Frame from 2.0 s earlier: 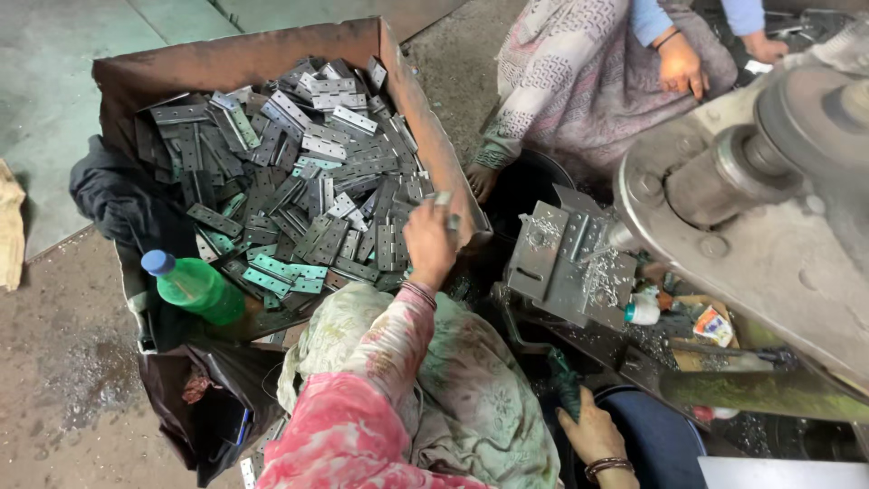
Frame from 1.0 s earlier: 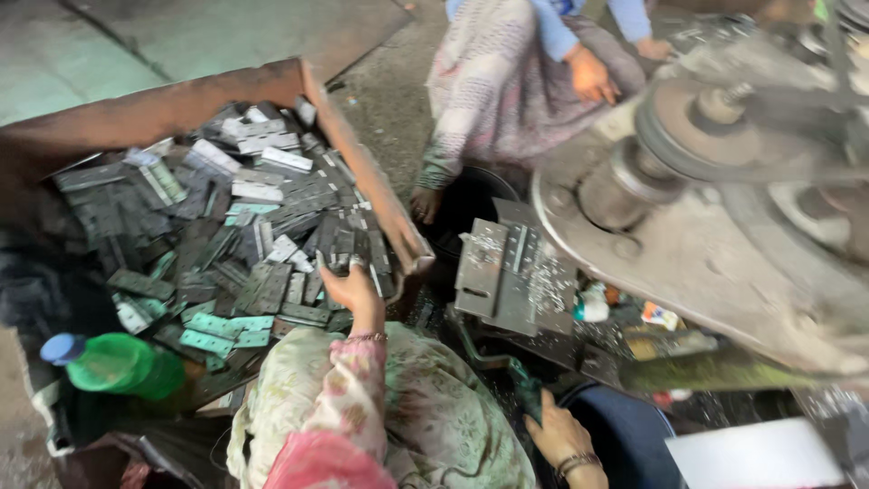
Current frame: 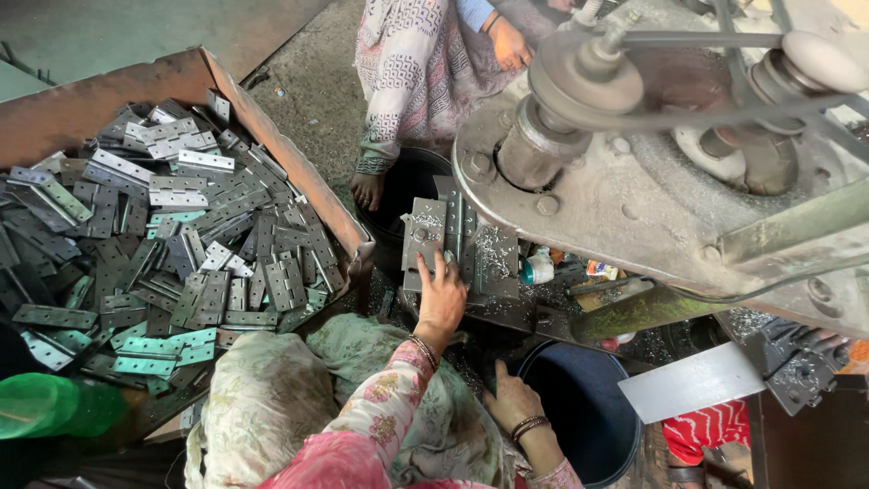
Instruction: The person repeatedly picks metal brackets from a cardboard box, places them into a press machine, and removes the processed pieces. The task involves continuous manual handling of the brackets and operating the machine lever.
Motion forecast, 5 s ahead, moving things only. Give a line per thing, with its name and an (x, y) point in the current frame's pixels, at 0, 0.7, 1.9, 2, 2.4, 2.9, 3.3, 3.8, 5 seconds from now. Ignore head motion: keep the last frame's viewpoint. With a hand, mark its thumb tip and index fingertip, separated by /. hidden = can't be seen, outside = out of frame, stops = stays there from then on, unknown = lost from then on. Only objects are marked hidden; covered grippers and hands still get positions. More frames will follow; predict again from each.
green-wrapped machine lever: (487, 369) (480, 391) (479, 381) (488, 376) (480, 385) (481, 374) (483, 356) (483, 356) (483, 385)
steel hinge bracket: (458, 231) (459, 232) (460, 230) (460, 230) (461, 224) (461, 289) (461, 301) (462, 268) (459, 249)
left hand: (468, 286)/(453, 274) (459, 294)/(452, 281) (456, 258)/(452, 250) (457, 254)/(454, 246) (456, 249)/(455, 236) (446, 328)/(449, 306) (456, 321)/(458, 299) (450, 284)/(445, 256) (453, 279)/(452, 265)
right hand: (484, 396)/(500, 363) (482, 401)/(496, 364) (483, 404)/(498, 369) (480, 406)/(495, 375) (481, 404)/(496, 373) (485, 395)/(501, 365) (491, 350)/(507, 321) (482, 311)/(481, 289) (484, 407)/(497, 371)

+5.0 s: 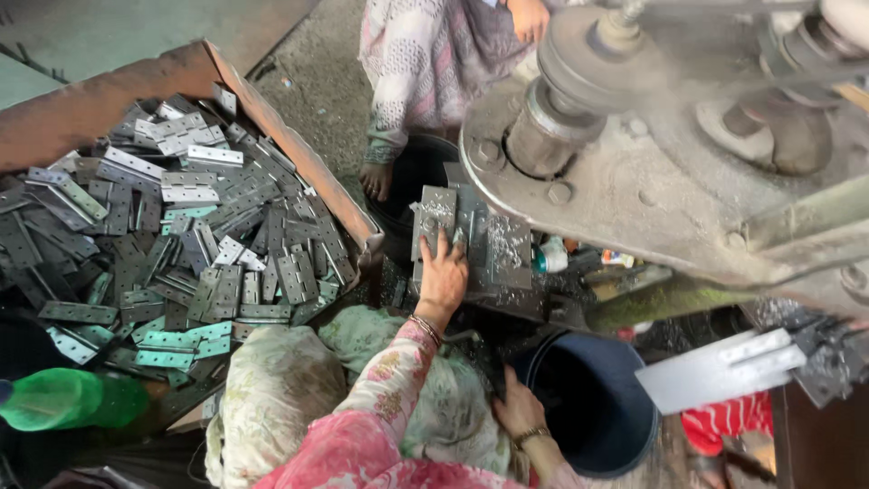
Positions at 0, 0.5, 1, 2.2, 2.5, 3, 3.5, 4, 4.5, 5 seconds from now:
green-wrapped machine lever: (494, 375) (494, 372) (495, 377) (503, 349) (499, 352) (498, 359) (497, 361) (496, 360) (488, 375) (492, 377)
steel hinge bracket: (468, 239) (468, 218) (469, 209) hidden hidden hidden hidden hidden hidden hidden
steel hinge bracket: (296, 276) (296, 276) (296, 276) (282, 259) (275, 236) (471, 263) (472, 269) (467, 229) (466, 219) (468, 215)
left hand: (463, 270)/(462, 255) (463, 250)/(460, 239) (459, 252)/(459, 236) (295, 260)/(276, 246) (286, 247)/(253, 236) (451, 269)/(449, 235) (466, 309)/(470, 283) (469, 283)/(465, 275) (467, 281)/(463, 272) (461, 267)/(461, 254)
right hand: (495, 397)/(508, 361) (496, 395)/(511, 360) (491, 391)/(507, 357) (510, 377)/(528, 344) (503, 378)/(518, 346) (500, 379)/(514, 347) (498, 382)/(513, 351) (500, 384)/(516, 350) (492, 389)/(505, 354) (496, 390)/(507, 353)

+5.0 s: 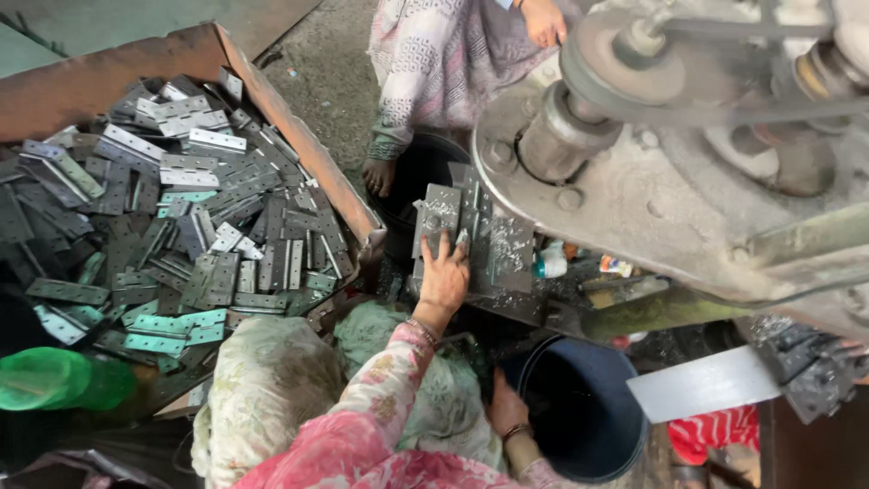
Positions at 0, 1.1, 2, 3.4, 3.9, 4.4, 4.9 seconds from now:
green-wrapped machine lever: (486, 380) (485, 381) (489, 359) (494, 367) (495, 365) (487, 376) (493, 370)
steel hinge bracket: (471, 217) (475, 210) (468, 299) (474, 248) stops
left hand: (462, 268)/(463, 256) (469, 238)/(467, 229) (463, 329)/(470, 306) (476, 276)/(468, 263) (476, 280)/(463, 277) (477, 279)/(465, 271) (478, 289)/(470, 278)
right hand: (490, 393)/(502, 357) (483, 393)/(499, 365) (485, 370)/(505, 343) (495, 398)/(510, 353) (495, 392)/(513, 352) (481, 394)/(502, 364) (492, 392)/(509, 361)

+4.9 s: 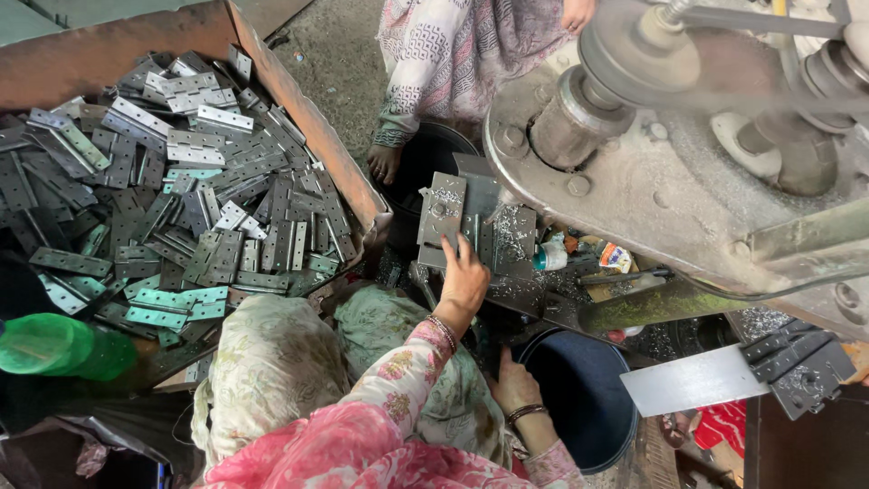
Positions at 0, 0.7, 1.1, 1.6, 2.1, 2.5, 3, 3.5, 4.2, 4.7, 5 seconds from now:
green-wrapped machine lever: (490, 359) (481, 366) (487, 359) (484, 356) (483, 338) (484, 332) (482, 330) (495, 347) (491, 358) stops
steel hinge bracket: (474, 236) (478, 222) (479, 209) (480, 198) hidden hidden hidden hidden hidden hidden hidden
steel hinge bracket: (292, 246) (292, 246) (292, 246) (292, 246) (292, 246) (291, 230) (289, 222) (472, 254) (478, 210) (478, 205) (476, 201)
left hand: (479, 278)/(472, 266) (473, 258)/(470, 243) (472, 245)/(469, 234) (477, 225)/(474, 217) (399, 211)/(394, 181) (308, 238)/(288, 221) (277, 229)/(262, 218) (473, 289)/(470, 262) (483, 267)/(477, 245) (473, 258)/(469, 241) (465, 254)/(463, 241)
right hand: (489, 380)/(506, 350) (484, 375)/(502, 341) (483, 381)/(503, 352) (480, 381)/(498, 350) (496, 366)/(511, 337) (505, 363)/(519, 329) (501, 365)/(518, 336) (491, 368)/(506, 340) (486, 378)/(502, 346) stops

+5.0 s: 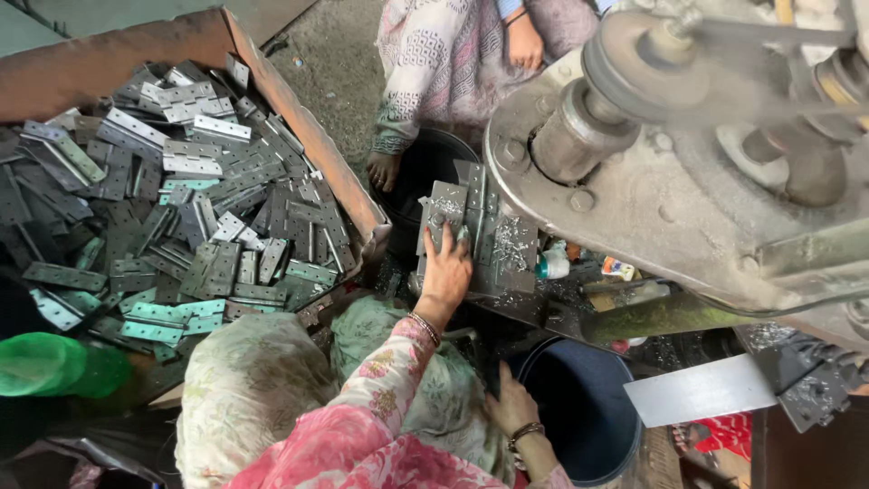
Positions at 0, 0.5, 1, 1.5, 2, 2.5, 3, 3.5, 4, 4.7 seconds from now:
steel hinge bracket: (477, 211) (477, 218) (478, 210) (476, 283) (508, 303) (472, 267) (477, 253) (474, 243) (479, 233) (479, 217)
left hand: (465, 264)/(463, 251) (469, 251)/(468, 241) (472, 240)/(471, 227) (456, 320)/(460, 297) (477, 297)/(481, 286) (473, 304)/(468, 275) (472, 289)/(467, 272) (474, 288)/(468, 275) (476, 269)/(470, 260) (473, 246)/(470, 236)
right hand: (485, 396)/(501, 360) (486, 396)/(503, 362) (483, 395)/(503, 362) (488, 387)/(505, 354) (518, 315)/(533, 295) (480, 309)/(481, 283) (499, 394)/(514, 360) (482, 398)/(501, 364) (488, 394)/(507, 359) (481, 396)/(498, 366)

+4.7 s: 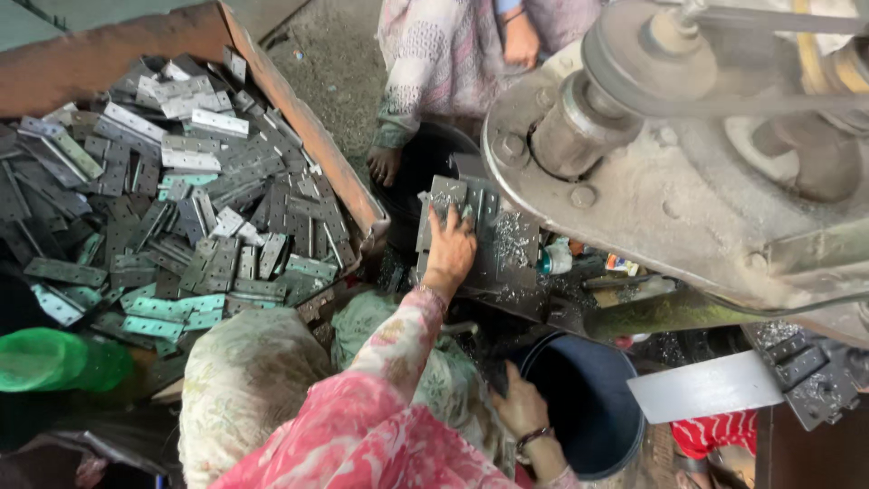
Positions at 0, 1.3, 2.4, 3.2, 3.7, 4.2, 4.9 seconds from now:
green-wrapped machine lever: (496, 375) (498, 349) (498, 365) (486, 381) (487, 379) stops
steel hinge bracket: hidden (290, 226) (470, 255) (478, 222) (479, 210) (479, 216) (481, 204)
left hand: (472, 241)/(470, 231) (303, 238)/(271, 214) (459, 274)/(445, 239) (472, 280)/(467, 268) (467, 260)/(466, 249) (469, 248)/(468, 237) (474, 230)/(472, 220)
right hand: (481, 392)/(498, 363) (515, 377)/(528, 342) (492, 377)/(509, 345) (485, 389)/(504, 356) stops

